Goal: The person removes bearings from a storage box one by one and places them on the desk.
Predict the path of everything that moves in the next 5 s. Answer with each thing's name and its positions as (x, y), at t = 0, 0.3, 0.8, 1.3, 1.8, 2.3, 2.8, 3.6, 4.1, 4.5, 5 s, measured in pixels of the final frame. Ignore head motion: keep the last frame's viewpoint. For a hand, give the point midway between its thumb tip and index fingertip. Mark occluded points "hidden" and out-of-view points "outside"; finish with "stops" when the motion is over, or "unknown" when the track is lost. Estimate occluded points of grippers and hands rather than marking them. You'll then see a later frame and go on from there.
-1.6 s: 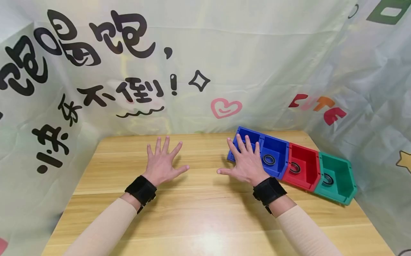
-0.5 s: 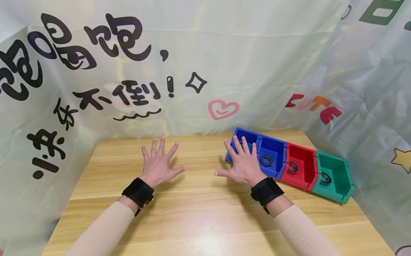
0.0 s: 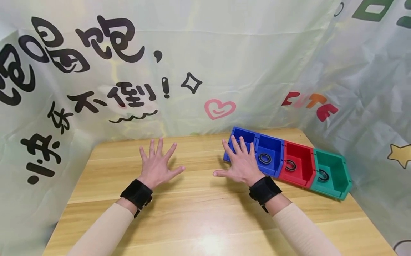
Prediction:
left hand: (182, 156) (184, 157) (194, 158) (208, 157) (221, 155) (232, 155) (235, 149) (238, 144) (234, 143) (234, 144) (234, 147)

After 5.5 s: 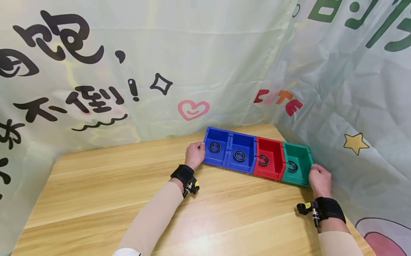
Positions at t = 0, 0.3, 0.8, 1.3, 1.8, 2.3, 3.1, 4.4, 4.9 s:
blue, red and green four-bin storage box: (256, 156) (253, 156) (249, 156) (244, 155) (239, 155) (232, 155) (221, 155) (205, 155) (199, 156)
left hand: (206, 147) (203, 148) (200, 149) (195, 149) (189, 152) (182, 153) (170, 159) (155, 160) (147, 162)
right hand: (319, 171) (317, 170) (310, 166) (307, 165) (301, 163) (293, 160) (282, 156) (265, 152) (258, 152)

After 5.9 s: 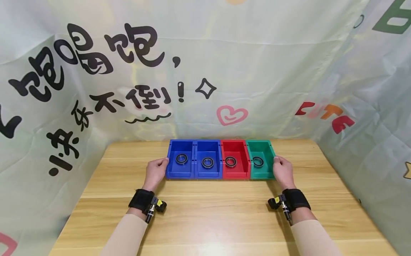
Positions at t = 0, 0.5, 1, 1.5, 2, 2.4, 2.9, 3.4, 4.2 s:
blue, red and green four-bin storage box: (222, 159) (216, 159) (210, 159) stops
left hand: (171, 160) (165, 161) (159, 161) stops
right hand: (281, 162) (275, 160) (268, 160) (266, 159) (265, 159) (265, 157) (265, 158) (262, 151) (244, 151)

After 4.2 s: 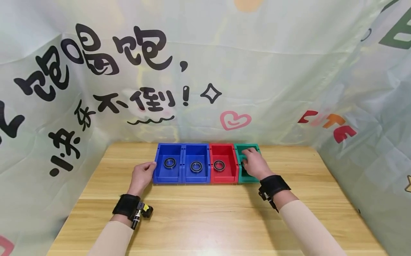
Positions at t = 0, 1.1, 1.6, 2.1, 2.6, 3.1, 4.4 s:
black ring bearing: (245, 164) hidden hidden (242, 166) (242, 162) (246, 163) (251, 182)
right hand: (246, 156) (246, 166) (246, 167) (246, 166) (246, 160) (248, 162) (252, 184)

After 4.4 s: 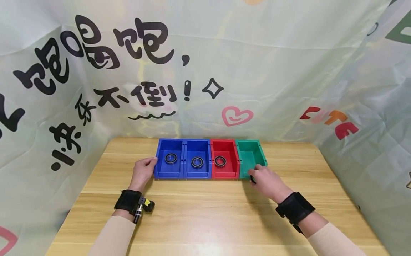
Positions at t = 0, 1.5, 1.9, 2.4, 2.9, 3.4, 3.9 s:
black ring bearing: (253, 178) (251, 190) (251, 190) (251, 191) (251, 191) (252, 192) (254, 193)
right hand: (253, 180) (251, 193) (250, 193) (250, 192) (250, 193) (249, 189) (242, 175)

